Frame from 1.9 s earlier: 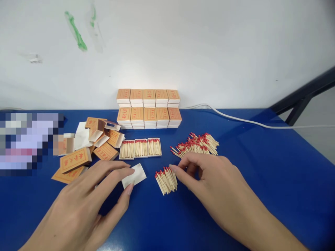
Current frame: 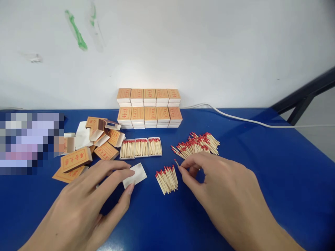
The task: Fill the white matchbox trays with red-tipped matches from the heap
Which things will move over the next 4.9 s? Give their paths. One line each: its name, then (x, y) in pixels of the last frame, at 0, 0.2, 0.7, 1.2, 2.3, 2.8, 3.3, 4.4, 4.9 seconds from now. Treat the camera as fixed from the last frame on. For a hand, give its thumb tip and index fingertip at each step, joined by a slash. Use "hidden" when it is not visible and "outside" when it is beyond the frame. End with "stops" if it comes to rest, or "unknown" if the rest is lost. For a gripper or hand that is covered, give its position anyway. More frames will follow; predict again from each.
red-tipped match: (178, 166) (176, 175) (176, 175) (177, 176) hidden hidden hidden hidden hidden
red-tipped match: hidden hidden hidden (179, 155) (174, 166) (175, 166) (179, 164) (178, 175) (179, 173)
right hand: (191, 168)/(186, 175) (184, 176)/(181, 183) (182, 169)/(182, 176) (195, 161)/(189, 165) (183, 173)/(183, 180) (184, 169)/(185, 176) (190, 170)/(188, 175) (189, 175)/(186, 183) (187, 173)/(186, 181)

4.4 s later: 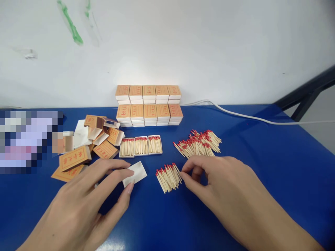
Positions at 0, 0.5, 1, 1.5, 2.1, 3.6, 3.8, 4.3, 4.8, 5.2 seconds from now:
red-tipped match: hidden hidden (179, 150) (180, 153) (178, 170) hidden hidden hidden hidden hidden
red-tipped match: hidden hidden hidden hidden hidden (183, 162) (182, 163) (178, 171) hidden hidden
left hand: (128, 188)/(133, 177) (129, 188)/(133, 176) (129, 189)/(134, 177) (129, 190)/(133, 179) (130, 188)/(134, 177) (126, 188)/(132, 177) (124, 189)/(131, 176) stops
right hand: (189, 173)/(187, 181) (187, 172)/(187, 180) (189, 159)/(185, 161) (191, 158)/(188, 160) (184, 166)/(187, 173) (195, 167)/(192, 172) (194, 168)/(189, 172) (184, 171)/(186, 183) (183, 151)/(180, 152) (184, 157)/(183, 162)

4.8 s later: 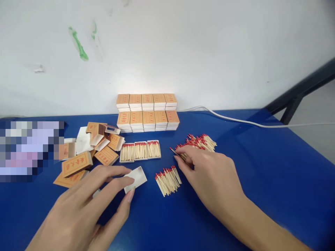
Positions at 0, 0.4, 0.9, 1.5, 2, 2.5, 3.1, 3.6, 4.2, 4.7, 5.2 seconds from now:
red-tipped match: (175, 153) (176, 159) (178, 175) hidden hidden hidden hidden hidden hidden hidden hidden
bunch of red-tipped matches: hidden hidden hidden hidden hidden hidden hidden (173, 175) (171, 175) (164, 173) (167, 173)
left hand: (124, 195)/(131, 185) (125, 194)/(132, 184) (125, 195)/(131, 185) (124, 193)/(132, 184) (127, 196)/(133, 186) (125, 195)/(132, 184) (130, 194)/(135, 178) (138, 190)/(137, 172) (134, 192)/(137, 176) (134, 189)/(139, 176) (133, 193)/(137, 178)
right hand: (181, 155)/(178, 156) (182, 161)/(181, 166) (185, 164)/(189, 174) (192, 159)/(190, 162) (192, 162)/(191, 167) (190, 163)/(191, 168) (190, 164)/(193, 169) (165, 176)/(184, 175) (173, 180)/(178, 179) (167, 184)/(165, 190) (172, 184)/(171, 185)

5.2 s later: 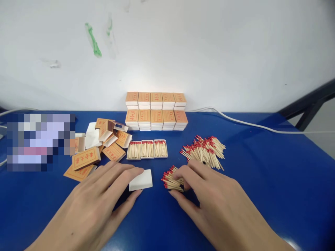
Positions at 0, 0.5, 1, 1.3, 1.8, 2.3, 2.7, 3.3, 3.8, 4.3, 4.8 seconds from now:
white matchbox tray: (140, 180) (144, 191) (154, 196) (155, 199) (155, 201) (156, 202) (154, 198) (155, 200) (157, 202) (157, 202) (153, 202)
bunch of red-tipped matches: (173, 183) (174, 181) (163, 191) (148, 208) (157, 200) (156, 205) (153, 203) (154, 203) hidden hidden hidden
bunch of red-tipped matches: (175, 173) (175, 173) (175, 173) (175, 173) (175, 173) (175, 173) (177, 177) (174, 183) (157, 198) (157, 200) hidden
left hand: (141, 190)/(145, 176) (146, 200)/(149, 180) (152, 204)/(149, 178) (150, 202)/(151, 175) (149, 202)/(145, 159) (148, 209)/(149, 165) (146, 203)/(144, 161) (146, 200)/(148, 160) (148, 205)/(149, 163) (146, 205)/(146, 162) (139, 200)/(144, 157)
right hand: (178, 184)/(178, 185) (180, 178)/(179, 186) (169, 186)/(171, 194) (152, 203)/(157, 209) (162, 197)/(165, 204) (162, 202)/(163, 209) (179, 176)/(184, 176) (178, 180)/(183, 188) (159, 196)/(162, 201) (163, 196)/(164, 204) (183, 170)/(188, 167)

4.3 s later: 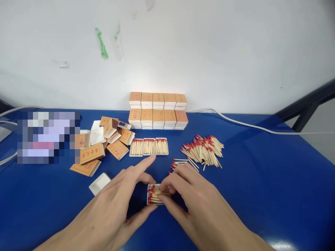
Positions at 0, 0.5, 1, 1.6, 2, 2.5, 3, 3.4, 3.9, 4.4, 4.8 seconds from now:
bunch of red-tipped matches: (178, 165) (180, 166) (178, 172) (179, 166) (157, 190) (157, 190) hidden hidden hidden hidden hidden
red-tipped match: hidden hidden hidden (171, 176) (171, 176) (171, 176) (171, 176) (171, 176) (172, 183) (157, 191) hidden
left hand: (148, 198)/(148, 158) (142, 193)/(147, 152) (144, 197)/(153, 157) (143, 193)/(150, 154) (145, 195)/(149, 155) (146, 195)/(148, 156) (147, 195)/(150, 155) (147, 195)/(150, 162) (148, 195)/(159, 194) (147, 195)/(153, 181) (143, 195)/(149, 170)
right hand: (163, 190)/(165, 197) (183, 167)/(188, 163) (179, 172)/(187, 177) (182, 166)/(186, 175) (166, 185)/(165, 193) (165, 187)/(166, 195) (171, 186)/(172, 189) (169, 186)/(169, 193) (184, 180)/(176, 187) (164, 185)/(163, 194) (162, 199)/(158, 188)

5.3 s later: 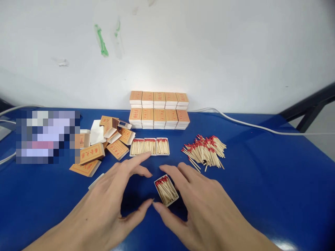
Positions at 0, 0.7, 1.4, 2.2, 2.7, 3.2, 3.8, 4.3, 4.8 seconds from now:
white matchbox tray: (166, 190) (173, 177) (176, 146) stops
white matchbox tray: (98, 183) hidden hidden (99, 184) (120, 207) (134, 202) (149, 196) (151, 185) (137, 193)
left hand: (141, 193)/(145, 153) (144, 190)/(142, 145) (138, 183)/(138, 144) (122, 167)/(104, 172) (136, 198)/(134, 176) unknown
right hand: (161, 197)/(163, 173) (170, 186)/(170, 167) (173, 152)/(173, 140) (187, 152)/(183, 144) (179, 168)/(170, 162) (197, 160)/(199, 165) (201, 162)/(200, 170) (195, 167)/(195, 171) (196, 166)/(197, 171)

